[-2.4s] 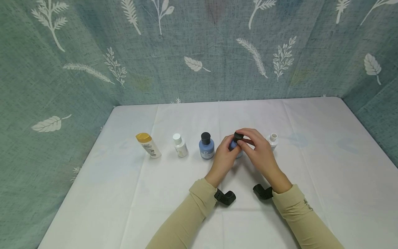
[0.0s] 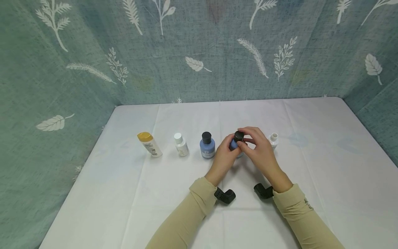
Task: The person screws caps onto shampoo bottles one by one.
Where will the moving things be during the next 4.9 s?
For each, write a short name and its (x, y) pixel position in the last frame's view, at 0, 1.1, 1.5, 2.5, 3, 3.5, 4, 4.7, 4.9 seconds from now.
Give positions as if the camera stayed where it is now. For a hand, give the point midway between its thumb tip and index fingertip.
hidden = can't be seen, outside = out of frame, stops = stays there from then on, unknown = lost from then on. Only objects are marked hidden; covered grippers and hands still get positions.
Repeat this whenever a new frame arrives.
white bottle cap: hidden (276, 174) (276, 174) (276, 174) (264, 172) (268, 167) (283, 152) (278, 126) (276, 127)
left hand: (234, 139) (244, 133) (258, 137) (265, 141) (264, 137) (265, 140) (265, 139) (260, 136) (261, 136)
right hand: (231, 136) (258, 118) (268, 122) (264, 173) (256, 169) (262, 169) (270, 150) (268, 126) (265, 127)

